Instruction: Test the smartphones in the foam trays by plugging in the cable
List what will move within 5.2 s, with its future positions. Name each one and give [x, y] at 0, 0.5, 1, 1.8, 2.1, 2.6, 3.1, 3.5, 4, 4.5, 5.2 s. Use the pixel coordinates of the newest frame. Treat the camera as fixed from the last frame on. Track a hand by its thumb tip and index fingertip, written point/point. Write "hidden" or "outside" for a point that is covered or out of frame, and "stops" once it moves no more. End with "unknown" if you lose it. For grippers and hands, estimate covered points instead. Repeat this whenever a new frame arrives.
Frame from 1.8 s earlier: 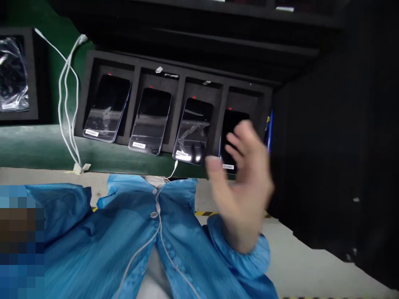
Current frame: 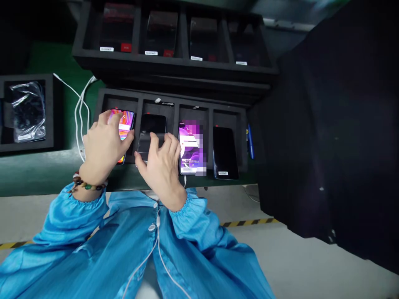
white earphone cable: [158, 203] [158, 203] [158, 203] [158, 203] [158, 203] [158, 203] [158, 203] [158, 203] [180, 194] [178, 195] [177, 196]
left hand: [132, 130]/[124, 114] [123, 155]/[124, 136] [161, 160]/[153, 121] [107, 125]/[102, 107] [116, 133]/[98, 114] unknown
right hand: [138, 152]/[152, 135] [192, 166]/[186, 151] [230, 165]/[230, 146] [228, 158]/[231, 144] [234, 159]/[229, 149] [241, 169]/[233, 154] [229, 161]/[221, 145] [237, 167]/[232, 152] [204, 169]/[192, 159] [203, 169]/[193, 156] [210, 177]/[198, 166]

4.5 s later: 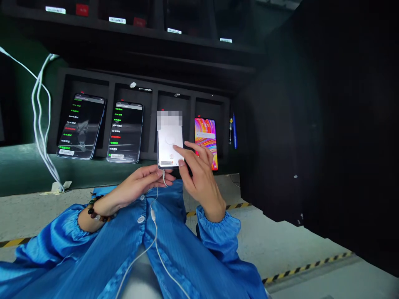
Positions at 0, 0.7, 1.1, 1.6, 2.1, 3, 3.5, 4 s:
white earphone cable: [158, 188] [158, 189] [158, 194] [188, 197] [189, 195] [189, 191] [183, 184] [183, 184]
bunch of white charging cables: [41, 118] [41, 118] [41, 118] [41, 118] [41, 118] [41, 118] [41, 118] [46, 132]
left hand: [166, 172]/[172, 174] [169, 173]/[174, 177] [172, 173]/[167, 190] [218, 187]/[209, 190] [219, 182]/[211, 182] [223, 179]/[202, 182] [168, 187]/[169, 182] [46, 144]/[38, 134]
right hand: [182, 161]/[171, 147] [189, 169]/[176, 158] [224, 158]/[217, 146] [224, 130]/[213, 117] [227, 122]/[212, 112] [223, 123]/[212, 125] [208, 132]/[215, 113] [207, 131]/[212, 115]

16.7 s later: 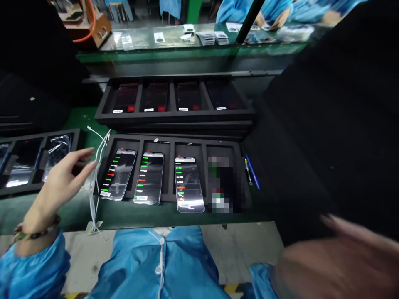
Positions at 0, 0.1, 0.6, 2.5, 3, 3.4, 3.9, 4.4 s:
black four-slot foam tray: [170, 170] [170, 170] [170, 170] hidden hidden hidden [164, 172] [176, 174]
smartphone with white label: [118, 174] [118, 174] [120, 168] hidden hidden hidden [118, 171] [136, 173]
smartphone with white label: [149, 178] [149, 178] [149, 178] hidden hidden hidden [148, 171] [162, 170]
smartphone with white label: [189, 184] [189, 184] [185, 184] hidden hidden hidden [181, 171] [187, 172]
smartphone with white label: [224, 186] [224, 186] [220, 182] hidden hidden hidden [214, 172] [216, 172]
blue pen: [252, 172] [252, 172] [252, 172] [251, 169] [249, 170] [266, 202] [246, 187] [158, 211]
left hand: [99, 163]/[96, 150] [102, 185]/[103, 172] [151, 199]/[154, 178] unknown

